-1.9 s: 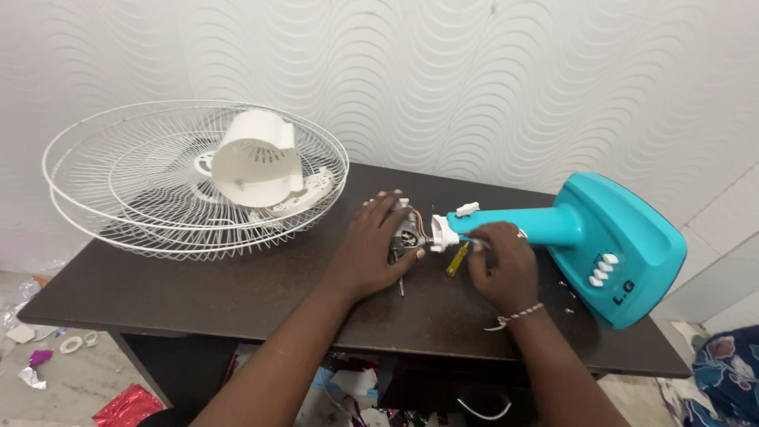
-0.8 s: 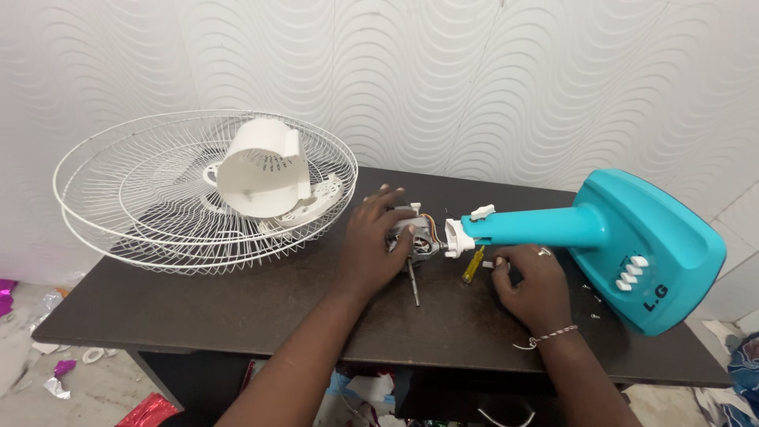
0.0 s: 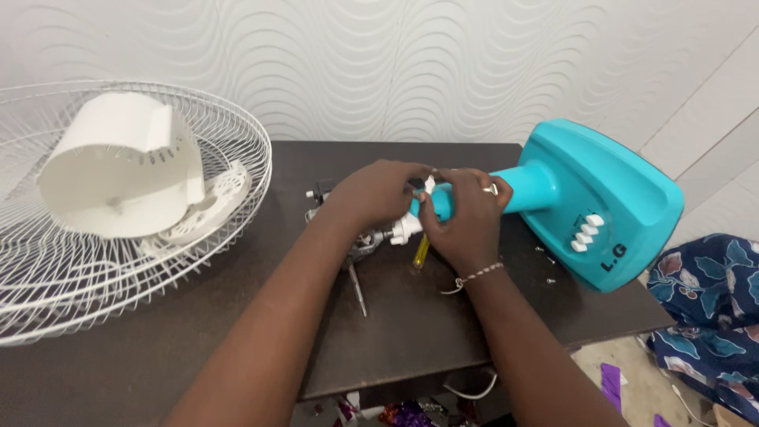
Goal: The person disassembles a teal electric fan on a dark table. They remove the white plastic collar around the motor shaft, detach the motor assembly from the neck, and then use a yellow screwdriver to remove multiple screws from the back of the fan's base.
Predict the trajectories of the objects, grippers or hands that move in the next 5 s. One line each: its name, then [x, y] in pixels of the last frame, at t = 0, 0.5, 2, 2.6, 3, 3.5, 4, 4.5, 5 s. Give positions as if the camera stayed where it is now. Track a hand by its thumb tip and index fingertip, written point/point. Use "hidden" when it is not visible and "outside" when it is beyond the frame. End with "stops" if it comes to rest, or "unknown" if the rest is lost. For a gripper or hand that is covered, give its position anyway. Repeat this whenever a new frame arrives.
teal fan base with neck: [569, 199] [564, 192] stops
left hand: [414, 196]/[432, 171] [400, 183]/[417, 186] [405, 184]/[425, 146] [394, 189]/[424, 165] [395, 185]/[419, 159] [403, 183]/[421, 157] [412, 185]/[420, 156] [412, 185]/[421, 149] [414, 183]/[426, 158]
right hand: [422, 196]/[437, 172] [448, 183]/[455, 171] [431, 196]/[443, 171] [432, 199]/[444, 175] [440, 191]/[452, 168] [437, 194]/[446, 170] [428, 197]/[441, 173] [423, 204]/[433, 175] [437, 193]/[444, 168]

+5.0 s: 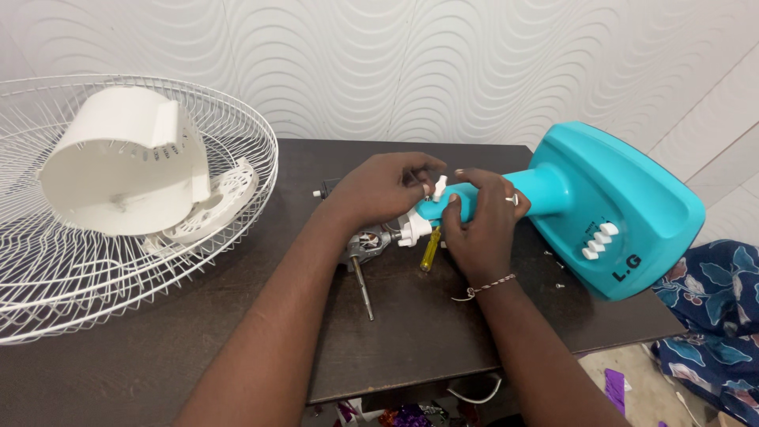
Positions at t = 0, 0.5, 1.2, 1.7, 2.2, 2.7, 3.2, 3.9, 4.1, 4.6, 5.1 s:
left hand: [429, 190]/[442, 164] [424, 189]/[436, 154] [420, 192]/[435, 162] [426, 194]/[436, 171] [423, 193]/[431, 174] [424, 195]/[433, 180] [424, 188]/[436, 169] [430, 192]/[439, 172] [429, 191]/[435, 165] [421, 179]/[427, 169] [421, 176]/[427, 172]
right hand: [452, 200]/[461, 175] [449, 199]/[450, 182] [448, 197]/[450, 183] [442, 205]/[452, 183] [448, 201]/[450, 185] [434, 206]/[446, 184] [445, 193]/[450, 181] [440, 203]/[453, 181] [446, 197]/[452, 181] [448, 198]/[458, 180] [448, 197]/[453, 184]

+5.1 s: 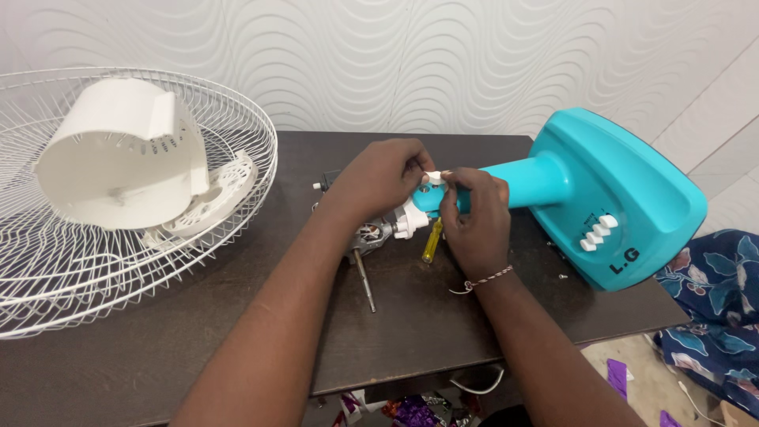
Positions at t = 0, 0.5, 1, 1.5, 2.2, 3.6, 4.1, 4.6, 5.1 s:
white wing screw: [436, 177] [436, 179] [435, 177] [436, 178] [436, 178] [435, 177] [437, 164] [435, 121] [375, 180]
left hand: [419, 169]/[425, 165] [416, 180]/[431, 151] [425, 186]/[437, 164] [430, 185]/[432, 163] [433, 191]/[433, 160] [421, 169]/[425, 153] [434, 169]/[423, 160] [430, 130]/[419, 118] [231, 143]/[205, 146]
right hand: [447, 190]/[451, 176] [425, 198]/[456, 166] [436, 183]/[454, 170] [433, 198]/[448, 172] [445, 187]/[451, 174] [437, 191]/[448, 180] [442, 185]/[456, 169] [440, 192]/[441, 178] [438, 193]/[435, 184]

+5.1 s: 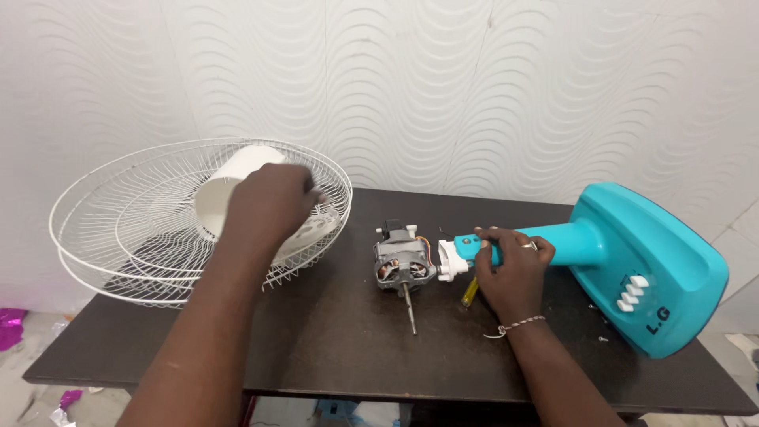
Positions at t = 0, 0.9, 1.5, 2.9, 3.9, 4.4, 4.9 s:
metal fan motor with shaft: [402, 261] [402, 261] [406, 266] [401, 227] [397, 223] [400, 228] [402, 228]
white wing screw: [426, 228] [349, 295] hidden hidden hidden hidden hidden
left hand: [325, 195]/[307, 197] [342, 302]/[342, 293] [395, 278]/[382, 261] [391, 255]/[372, 210] [391, 241]/[374, 198] [393, 242]/[379, 209] [398, 241]/[402, 217]
right hand: [484, 245]/[482, 237] [487, 250]/[483, 240] [486, 251]/[482, 239] [484, 249]/[482, 228] [484, 257]/[490, 226] [475, 255]/[481, 223] [477, 254]/[484, 221]

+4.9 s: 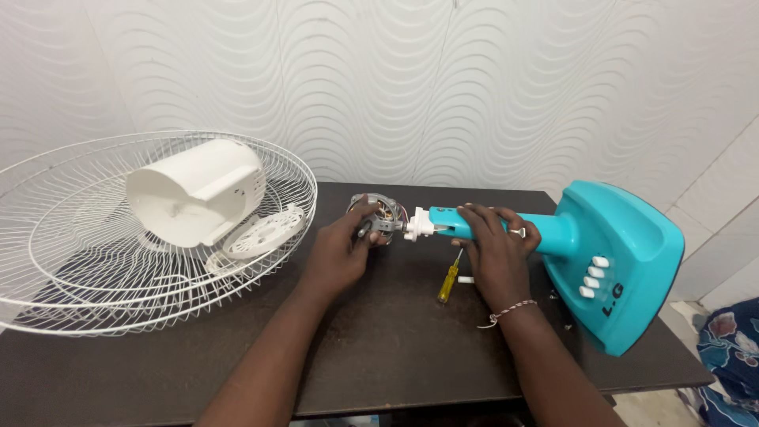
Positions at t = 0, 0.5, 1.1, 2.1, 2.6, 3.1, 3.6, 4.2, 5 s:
teal fan base with neck: [586, 249] [570, 224] [556, 209] [557, 200] [555, 201] [558, 202] [558, 203] [561, 208] [562, 210]
metal fan motor with shaft: [377, 218] [373, 214] [380, 209] [383, 189] [372, 189] [372, 189] [368, 192] [370, 192] [375, 192]
left hand: [373, 233]/[376, 207] [380, 206]/[379, 198] [384, 165]/[384, 169] [407, 183]/[368, 135] [421, 223]/[405, 190] [421, 214]/[399, 198] [423, 218]/[393, 205] [423, 220]/[394, 203] [424, 217]/[399, 199]
right hand: [454, 242]/[460, 208] [452, 234]/[453, 202] [449, 221]/[447, 202] [432, 233]/[443, 187] [435, 240]/[441, 191] [434, 235]/[439, 196] [432, 238]/[439, 197] [433, 237]/[440, 196] [578, 229]/[626, 206]

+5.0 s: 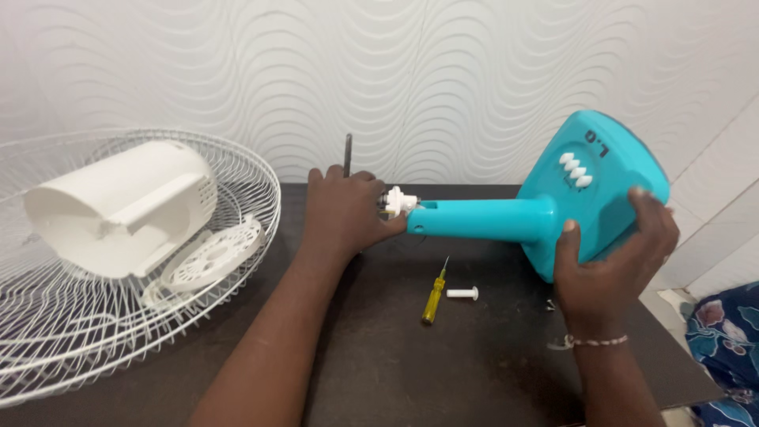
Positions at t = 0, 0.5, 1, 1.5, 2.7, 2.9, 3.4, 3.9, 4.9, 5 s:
teal fan base with neck: [557, 210] [553, 214] [554, 216] [557, 216] [564, 274] [570, 293] [554, 291] [535, 292] [437, 310] [423, 305]
metal fan motor with shaft: [349, 192] [342, 185] [342, 194] [340, 199] [343, 206] [352, 207] [383, 187] [379, 186] [394, 196] [394, 196]
left hand: [404, 221]/[374, 200] [397, 216]/[374, 192] [399, 220]/[372, 200] [396, 226]/[370, 206] [389, 229]/[315, 179] [383, 237]/[331, 187] [394, 210]/[366, 165] [393, 210]/[356, 170] [363, 281]/[356, 222] [350, 274]/[346, 223]
right hand: [575, 230]/[631, 205] [570, 230]/[619, 214] [569, 231]/[608, 216] [569, 239]/[604, 221] [567, 292]/[638, 256] [566, 319]/[639, 279] [520, 366]/[597, 313] [492, 382]/[551, 321] [422, 408]/[425, 364] [423, 403]/[426, 360]

